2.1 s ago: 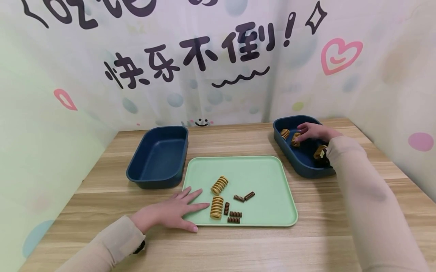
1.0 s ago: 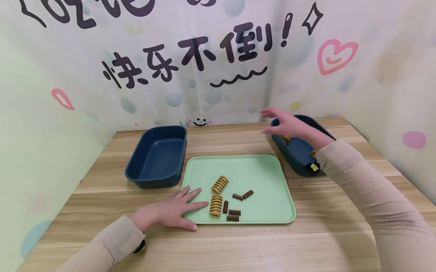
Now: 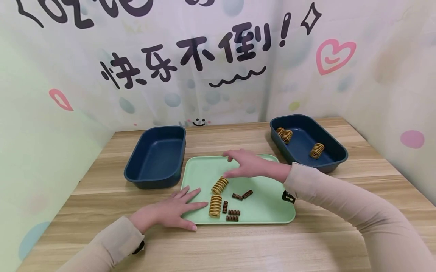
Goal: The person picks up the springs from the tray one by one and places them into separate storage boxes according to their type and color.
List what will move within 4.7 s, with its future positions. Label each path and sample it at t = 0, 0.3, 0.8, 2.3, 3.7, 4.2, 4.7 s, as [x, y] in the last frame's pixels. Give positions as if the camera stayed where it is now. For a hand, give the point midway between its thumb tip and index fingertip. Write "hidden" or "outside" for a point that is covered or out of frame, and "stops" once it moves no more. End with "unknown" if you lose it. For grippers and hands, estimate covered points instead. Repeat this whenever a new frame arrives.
large yellow spring: [219, 185] [219, 185] [219, 184] [218, 183] [226, 158] [240, 140] [258, 126]
right hand: [222, 166] [221, 179] [221, 187] [217, 186] [226, 158] [239, 140] [256, 126]

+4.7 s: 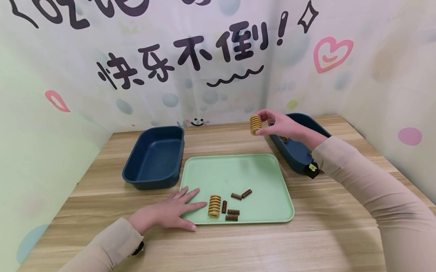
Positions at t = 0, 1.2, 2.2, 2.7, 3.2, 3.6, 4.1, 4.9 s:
large yellow spring: [256, 125] [289, 113] [295, 129] [295, 141] [293, 147] stops
right hand: [254, 125] [288, 114] [293, 130] [293, 142] [290, 145] [290, 139] [273, 109] [226, 151]

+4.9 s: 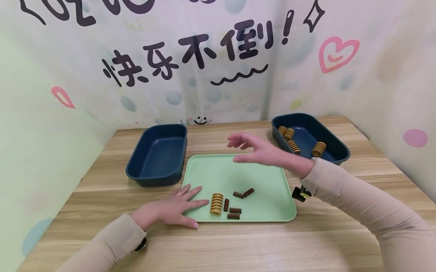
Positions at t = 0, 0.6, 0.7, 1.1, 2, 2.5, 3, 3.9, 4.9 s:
large yellow spring: [217, 204] [217, 204] [217, 204] [217, 204] [215, 201] [215, 199] [219, 187] [239, 152] [270, 118]
right hand: [229, 149] [214, 187] [214, 192] [216, 205] [213, 202] [213, 201] [216, 188] [235, 154] [266, 119]

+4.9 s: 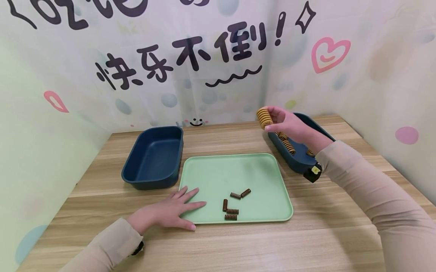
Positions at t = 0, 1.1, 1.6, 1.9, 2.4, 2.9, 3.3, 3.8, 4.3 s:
large yellow spring: [265, 119] [290, 102] [295, 115] [294, 120] [293, 129] [293, 135] stops
right hand: [261, 119] [286, 104] [290, 117] [289, 123] [291, 129] [291, 136] [291, 137] [290, 136] [294, 113]

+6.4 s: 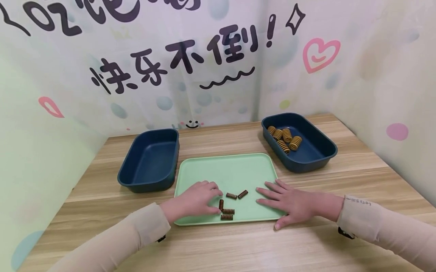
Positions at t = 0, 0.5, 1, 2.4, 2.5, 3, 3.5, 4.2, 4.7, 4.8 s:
small brown spring: [221, 205] [221, 205] [213, 203] [206, 192] [203, 187] [186, 158] [166, 139] [153, 123] [160, 136] [161, 139]
left hand: [220, 204] [220, 206] [213, 205] [206, 194] [204, 190] [186, 160] [167, 141] [155, 125] [161, 139] [162, 142]
right hand: [265, 213] [264, 220] [265, 222] unknown

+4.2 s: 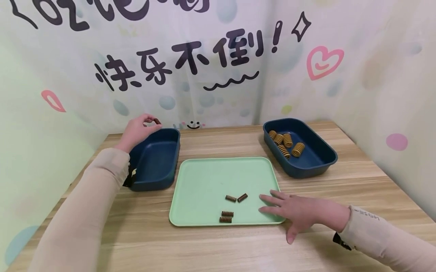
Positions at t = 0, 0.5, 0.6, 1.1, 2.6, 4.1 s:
small brown spring: [157, 122] [162, 135] [163, 139] [166, 148] [164, 156] [164, 159]
left hand: [158, 124] [163, 138] [164, 141] [166, 151] [165, 156] [177, 140]

